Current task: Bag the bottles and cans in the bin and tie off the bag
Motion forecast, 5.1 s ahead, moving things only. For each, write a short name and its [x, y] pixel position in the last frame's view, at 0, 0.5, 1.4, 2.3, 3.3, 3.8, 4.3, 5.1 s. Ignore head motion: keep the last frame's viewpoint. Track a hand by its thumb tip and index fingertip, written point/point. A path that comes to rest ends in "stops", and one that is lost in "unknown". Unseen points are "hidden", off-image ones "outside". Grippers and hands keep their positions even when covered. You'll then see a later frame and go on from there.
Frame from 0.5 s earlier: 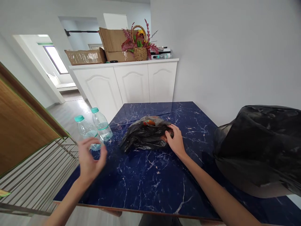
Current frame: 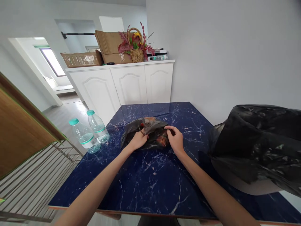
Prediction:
orange soda can: [161, 140] [161, 140] [156, 139] [72, 164] [79, 158] stops
orange soda can: [150, 120] [150, 120] [150, 120] [150, 120] [150, 120] [150, 120] [150, 120] [153, 126]
black plastic bag: [147, 133] [149, 137] [144, 136] [143, 142] [143, 142] [143, 143] [147, 137] [150, 135]
right hand: [166, 128]/[167, 127] [171, 127]/[173, 125] [161, 132]/[163, 128] [161, 135]/[163, 131] [161, 135]/[163, 133] [162, 133]/[163, 133] [149, 149]/[146, 136] [162, 133]/[162, 126]

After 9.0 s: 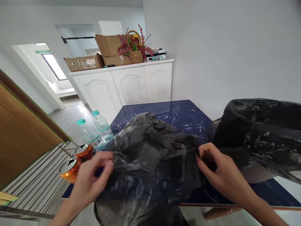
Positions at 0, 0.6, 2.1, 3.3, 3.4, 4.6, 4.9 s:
black plastic bag: [150, 164] [156, 175] [155, 166] [154, 166] [153, 166] [154, 160] [153, 159]
right hand: [196, 157]/[200, 159] [181, 174]/[172, 159] [193, 195]/[175, 183] [181, 215]/[170, 177] [190, 206]/[172, 186] [150, 155]/[148, 144] [164, 145]/[163, 136]

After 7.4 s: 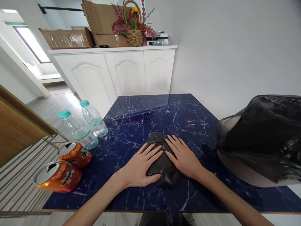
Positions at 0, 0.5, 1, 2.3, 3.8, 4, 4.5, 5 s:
black plastic bag: [162, 159] [167, 163] [167, 165] [163, 162] [166, 164] [165, 162] [175, 131] [203, 120]
left hand: [159, 177]/[165, 152] [160, 178]/[164, 152] [152, 183]/[155, 170] [165, 166]/[167, 146] [134, 170]/[132, 150] [134, 170]/[131, 150] [134, 170]/[131, 151] [135, 169]/[133, 152]
right hand: [167, 153]/[165, 140] [168, 194]/[160, 174] [189, 177]/[183, 173] [167, 163]/[163, 147] [168, 196]/[166, 177] [168, 174]/[171, 171] [178, 135]/[182, 141] [199, 123]/[207, 121]

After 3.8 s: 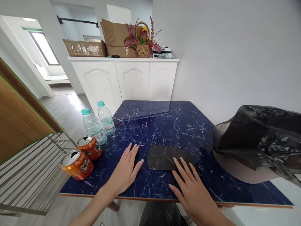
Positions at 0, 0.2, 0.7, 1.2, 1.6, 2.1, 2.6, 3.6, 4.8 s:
black plastic bag: [170, 158] [169, 157] [177, 133] [203, 125] [203, 127] [203, 129] [202, 129] [200, 132] [208, 131]
right hand: [170, 187]/[168, 171] [170, 169]/[173, 168] [179, 136]/[183, 143] [198, 127]/[206, 127] [199, 130]/[205, 129] [199, 131]/[205, 131] [201, 129]/[215, 127] [187, 134]/[193, 132] unknown

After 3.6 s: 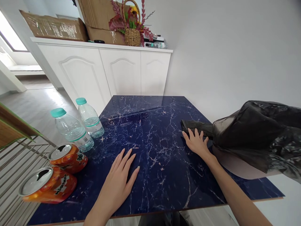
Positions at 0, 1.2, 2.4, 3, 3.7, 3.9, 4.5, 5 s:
clear plastic bottle with teal cap: [90, 119] [90, 119] [90, 119] [90, 119] [90, 119] [90, 119] [91, 126] [108, 89]
black plastic bag: [197, 129] [205, 128] stops
bin lined with a black bag: [258, 139] hidden [168, 141] [172, 143] stops
left hand: [137, 171]/[137, 154] [136, 170]/[136, 156] [133, 172]/[134, 159] [134, 172]/[135, 159] [134, 173]/[136, 160] [130, 168]/[134, 158] [93, 103]/[86, 100] [107, 70]/[100, 59]

